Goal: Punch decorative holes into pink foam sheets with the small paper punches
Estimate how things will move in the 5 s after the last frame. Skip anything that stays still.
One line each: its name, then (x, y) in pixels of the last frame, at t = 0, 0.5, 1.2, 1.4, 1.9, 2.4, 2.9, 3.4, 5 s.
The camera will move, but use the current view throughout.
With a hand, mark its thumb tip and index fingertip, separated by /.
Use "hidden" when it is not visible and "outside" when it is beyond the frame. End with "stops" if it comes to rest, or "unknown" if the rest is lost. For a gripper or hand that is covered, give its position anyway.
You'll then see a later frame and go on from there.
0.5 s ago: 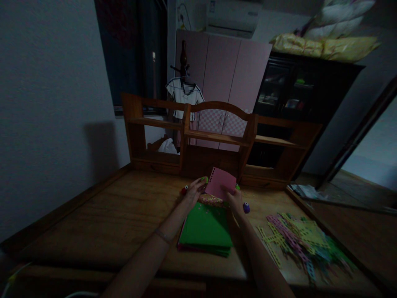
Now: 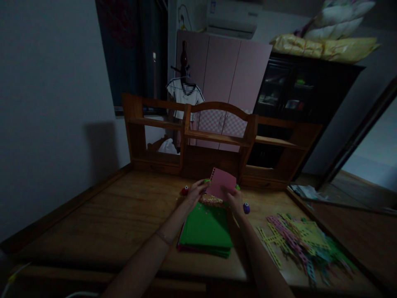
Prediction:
small green paper punch: (207, 181) (208, 182) (208, 182) (208, 182) (208, 183) (207, 183) (203, 183) (205, 181) (195, 181)
left hand: (209, 183)/(209, 180) (212, 186)/(211, 181) (212, 185)/(210, 181) (212, 185)/(210, 181) (212, 185)/(210, 182) (212, 187)/(210, 181) (210, 185)/(207, 181) (210, 183)/(208, 179) (191, 175)/(198, 184)

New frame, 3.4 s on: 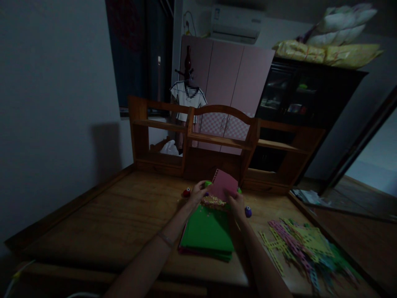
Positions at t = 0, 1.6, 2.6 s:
small green paper punch: (207, 184) (197, 183) (199, 185)
left hand: (212, 186)/(210, 182) (193, 177)/(200, 187) (196, 177)/(202, 191)

